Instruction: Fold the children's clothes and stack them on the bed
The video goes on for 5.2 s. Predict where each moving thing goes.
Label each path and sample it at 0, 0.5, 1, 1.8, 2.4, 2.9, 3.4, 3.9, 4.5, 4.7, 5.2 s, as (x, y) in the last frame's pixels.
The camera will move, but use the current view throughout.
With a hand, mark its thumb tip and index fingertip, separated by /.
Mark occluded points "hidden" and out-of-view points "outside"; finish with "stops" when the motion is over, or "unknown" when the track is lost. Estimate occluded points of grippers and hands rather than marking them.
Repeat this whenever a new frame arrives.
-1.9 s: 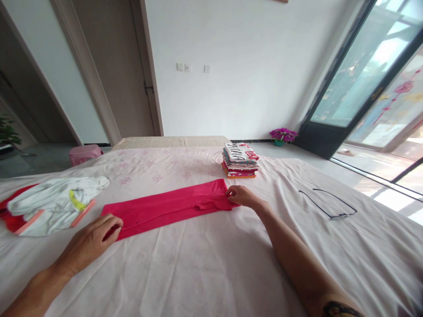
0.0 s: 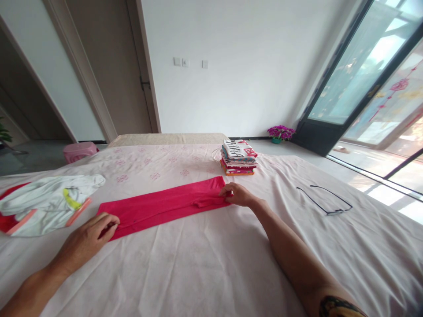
red children's garment: (169, 204) (169, 204) (167, 205) (167, 205) (167, 205) (167, 205) (168, 205) (176, 203) (186, 200) (192, 198) (193, 198)
left hand: (117, 227)/(117, 224) (118, 227)/(116, 228) (104, 217)/(105, 222) (164, 207)/(164, 193) (119, 212)/(122, 199) (89, 212)/(88, 219) (109, 217)/(94, 224) unknown
right hand: (230, 200)/(221, 198) (226, 184)/(220, 177) (223, 184)/(220, 179) (207, 187)/(208, 178) (208, 186)/(210, 177) (208, 186)/(208, 178) (208, 186)/(209, 177) (191, 203)/(188, 189) (212, 176)/(203, 176) stops

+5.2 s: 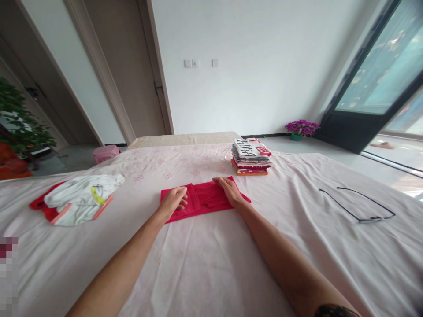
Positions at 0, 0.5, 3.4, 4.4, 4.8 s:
left hand: (188, 189)/(188, 190) (194, 212)/(193, 194) (168, 197)/(176, 192) (188, 192)/(197, 190) (213, 181)/(217, 175)

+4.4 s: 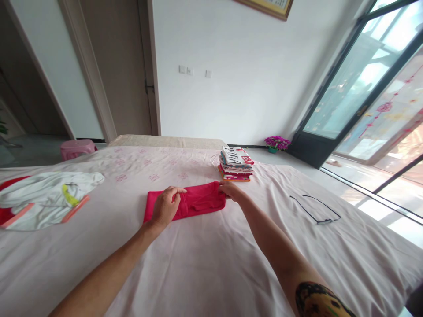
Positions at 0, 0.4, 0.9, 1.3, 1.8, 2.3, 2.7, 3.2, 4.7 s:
left hand: (178, 194)/(186, 192) (201, 184)/(206, 179) (212, 182)/(214, 183) (210, 183)/(212, 182) (198, 183)/(202, 184) (204, 185)/(203, 186) (201, 185)/(202, 184) (197, 186)/(202, 187) unknown
right hand: (217, 192)/(214, 189) (213, 194)/(209, 189) (220, 203)/(217, 197) (226, 211)/(218, 204) (219, 208)/(212, 206) (217, 209)/(213, 206) (217, 207)/(212, 206) (215, 209)/(212, 207) (201, 198)/(200, 187)

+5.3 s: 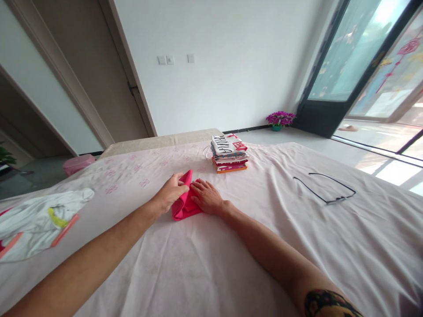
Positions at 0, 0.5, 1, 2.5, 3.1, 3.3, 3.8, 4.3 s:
red children's garment: (186, 200) (199, 193) (195, 191) (195, 197) (197, 197) (196, 197) (188, 202) (166, 207)
left hand: (191, 188)/(185, 174) (198, 194)/(197, 185) (198, 213)/(203, 198) (197, 194)/(192, 184) (189, 204)/(184, 191) (187, 205)/(185, 192) (183, 186)/(188, 185) (140, 208)/(142, 199)
right hand: (192, 197)/(189, 187) (197, 202)/(196, 195) (199, 197)/(199, 186) (199, 186)/(198, 178) (207, 186)/(206, 180) (206, 185)/(208, 179) (188, 187)/(189, 175) (191, 198)/(189, 185)

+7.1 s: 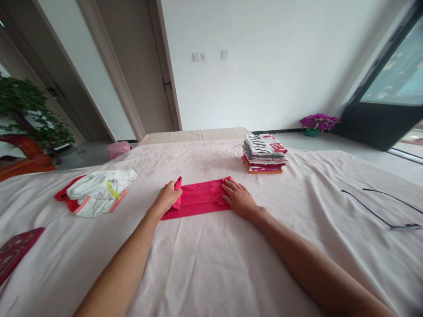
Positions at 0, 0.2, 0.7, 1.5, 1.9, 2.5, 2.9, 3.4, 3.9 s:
red children's garment: (197, 198) (200, 198) (201, 198) (202, 197) (203, 197) (208, 196) (206, 202) (199, 200) (200, 201)
left hand: (180, 191)/(180, 188) (185, 192)/(185, 188) (192, 192)/(191, 190) (200, 196)/(194, 185) (196, 196)/(196, 192) (199, 188)/(200, 187) (220, 177)/(223, 176) (226, 178)/(227, 179) (222, 178)/(222, 179)

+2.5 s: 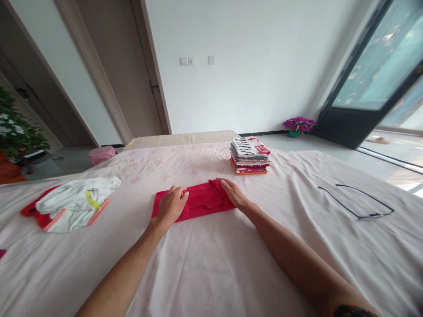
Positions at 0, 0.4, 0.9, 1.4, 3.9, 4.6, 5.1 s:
red children's garment: (196, 200) (194, 206) (187, 205) (188, 205) (185, 203) (190, 202) (193, 201)
left hand: (187, 193)/(187, 191) (208, 180)/(210, 179) (214, 180)/(215, 181) (210, 181)/(210, 182) (160, 204)/(154, 195) (182, 198)/(181, 193) (191, 191)/(189, 187)
right hand: (221, 182)/(214, 180) (233, 201)/(229, 198) (231, 203)/(229, 201) (223, 203)/(218, 202) unknown

